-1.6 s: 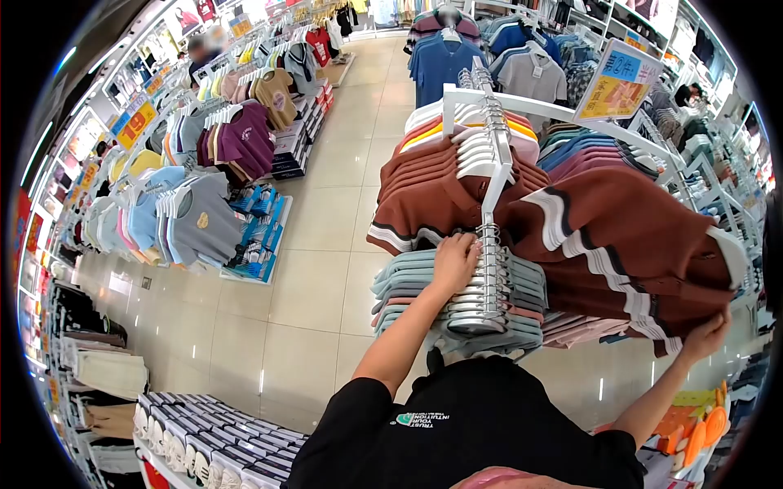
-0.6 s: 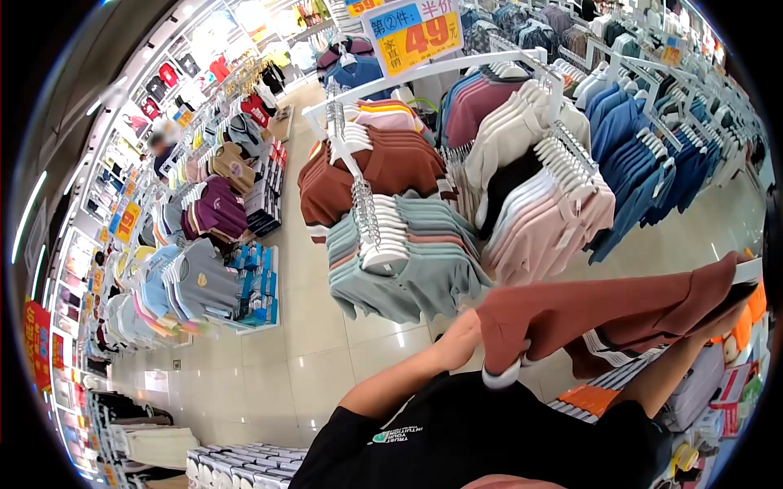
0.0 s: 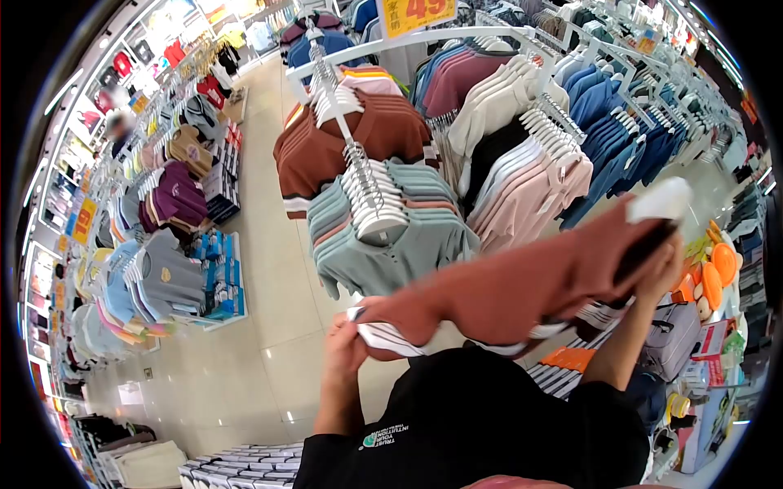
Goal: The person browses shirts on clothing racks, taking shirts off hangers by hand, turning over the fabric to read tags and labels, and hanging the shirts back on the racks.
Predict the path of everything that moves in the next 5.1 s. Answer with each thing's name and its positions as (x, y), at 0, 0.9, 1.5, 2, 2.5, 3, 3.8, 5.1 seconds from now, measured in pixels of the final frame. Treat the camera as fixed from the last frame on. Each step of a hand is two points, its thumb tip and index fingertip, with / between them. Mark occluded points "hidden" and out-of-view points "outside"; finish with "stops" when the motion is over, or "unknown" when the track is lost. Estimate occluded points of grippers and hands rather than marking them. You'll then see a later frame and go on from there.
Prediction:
brown polo shirt with white stripes: (520, 291) (398, 277) (401, 286) (407, 295) (412, 296) (424, 273) (412, 290) (433, 302)
left hand: (352, 328)/(369, 303) (376, 300)/(367, 297) (391, 311)/(388, 297) (375, 305)/(373, 300) (433, 331)/(438, 327) (465, 322)/(465, 312) (401, 323)/(409, 313) (423, 332)/(412, 319)
right hand: (666, 241)/(664, 225) (457, 255)/(467, 252) (457, 263)/(462, 260) (464, 261)/(469, 262) (466, 250)/(470, 250) (479, 301)/(481, 288) (478, 364)/(471, 357) (476, 338)/(465, 333)

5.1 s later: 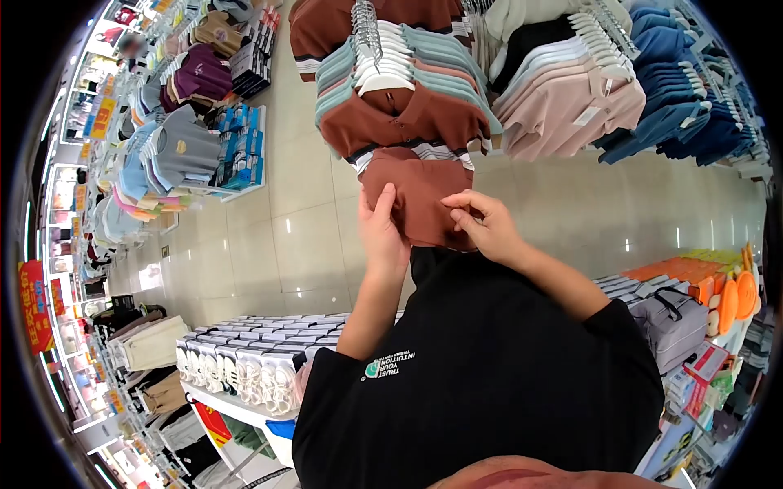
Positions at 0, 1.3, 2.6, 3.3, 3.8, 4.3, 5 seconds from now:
brown polo shirt with white stripes: (410, 156) (402, 149) (420, 154) (436, 141) (450, 130) (445, 136) (448, 139)
left hand: (390, 186)/(383, 172) (407, 207)/(383, 180) (416, 209)/(428, 227) (480, 210)/(485, 202) (484, 188)/(483, 161) (459, 180)/(474, 170) (476, 187)/(482, 182)
right hand: (454, 213)/(443, 203) (482, 180)/(476, 174) (457, 210)/(452, 201) (499, 179)/(494, 165) (507, 204)/(505, 199) (498, 204)/(499, 203) (489, 217)/(492, 196)

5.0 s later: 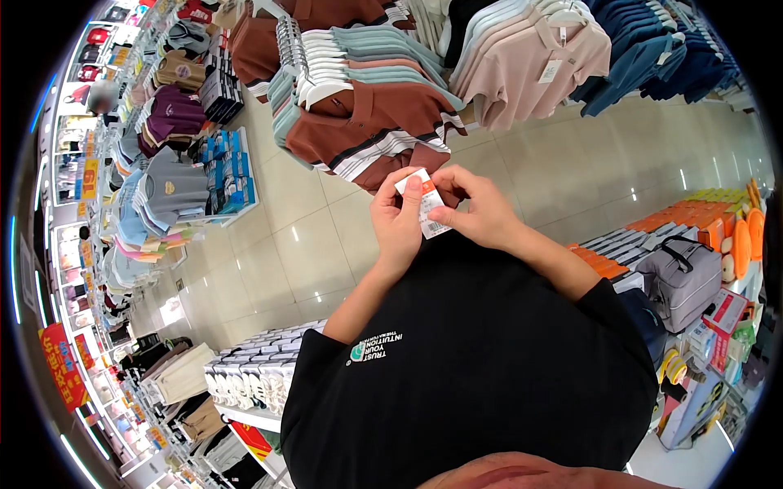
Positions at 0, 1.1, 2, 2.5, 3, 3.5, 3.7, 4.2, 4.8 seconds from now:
brown polo shirt with white stripes: (373, 139) (387, 125) (332, 123) (324, 122) (362, 116) (429, 54) (394, 18) outside outside
left hand: (412, 180)/(421, 173) (454, 170)/(462, 162) (392, 140)/(396, 134) (271, 86)/(274, 84) (315, 50)/(310, 35) (318, 51)/(317, 37) (315, 50)/(315, 38) (315, 55)/(314, 47) (312, 57)/(309, 44)
right hand: (432, 208)/(433, 185) (442, 201)/(448, 146) (377, 103)/(374, 81) (350, 108)/(354, 91) (432, 104)/(430, 82) outside outside outside outside

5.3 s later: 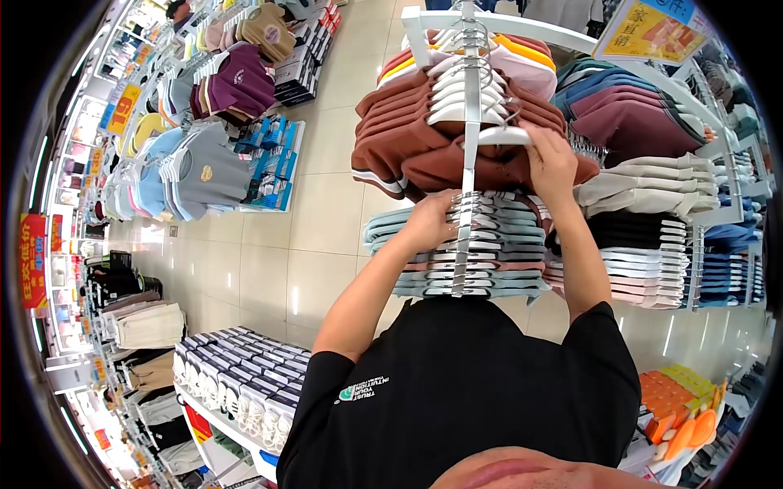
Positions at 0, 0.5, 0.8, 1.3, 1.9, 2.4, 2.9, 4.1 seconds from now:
brown polo shirt with white stripes: (489, 165) (463, 165) (452, 163) (470, 161) (447, 160) (462, 169) (464, 166) (395, 167)
left hand: (474, 224)/(468, 199) (459, 219)/(459, 190) (411, 165)/(383, 159) (390, 171)/(384, 177) (364, 168)/(362, 174) (354, 186)/(358, 196) (372, 309)/(368, 318) (298, 273)/(299, 278)
right hand: (527, 141)/(524, 124) (507, 133)/(501, 113) (499, 143)/(502, 119) (549, 194)/(565, 183) (490, 198)/(493, 198) (551, 190)/(554, 197) (488, 197)/(486, 191) (406, 300)/(404, 303)

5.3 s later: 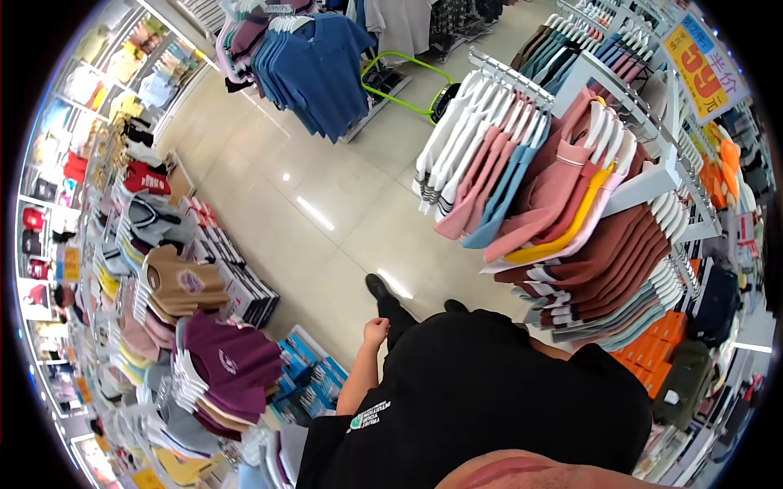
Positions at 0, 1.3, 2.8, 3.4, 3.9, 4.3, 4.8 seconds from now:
pink polo shirt with navy stripes: (242, 46) (242, 46) (252, 41) (240, 30) (251, 34) (248, 36) (240, 30)
left hand: (385, 318)/(387, 322) (294, 275)/(294, 278) (235, 115)/(237, 121) (234, 38)/(232, 31) (232, 37)/(234, 30) (232, 40)/(234, 32) (235, 43)/(238, 38)
right hand: (514, 319)/(512, 321) (407, 238)/(410, 243) (266, 35)/(273, 30) (247, 37)/(252, 40) (261, 54)/(280, 47) (264, 43)/(277, 39) (230, 56)/(241, 46)

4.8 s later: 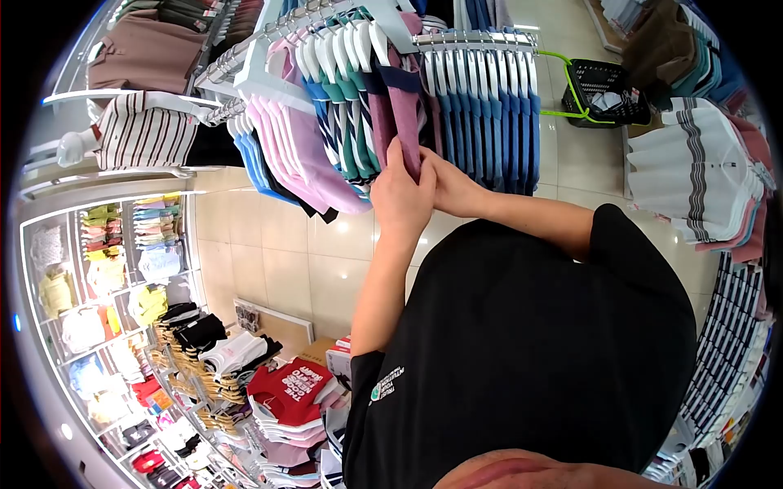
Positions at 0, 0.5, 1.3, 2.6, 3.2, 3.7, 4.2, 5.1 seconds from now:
pink polo shirt with navy stripes: (401, 120) (432, 135) (395, 125) (388, 127) stops
left hand: (423, 160)/(403, 141) (408, 162)/(387, 142) (388, 150)/(370, 135) (371, 155)/(363, 145) stops
right hand: (413, 191)/(407, 153) (471, 158)/(457, 144) (414, 177)/(406, 164) (385, 49)/(387, 50) (410, 101)/(404, 76) (431, 48)/(425, 37) (435, 53)/(426, 41) (433, 61)/(418, 45)

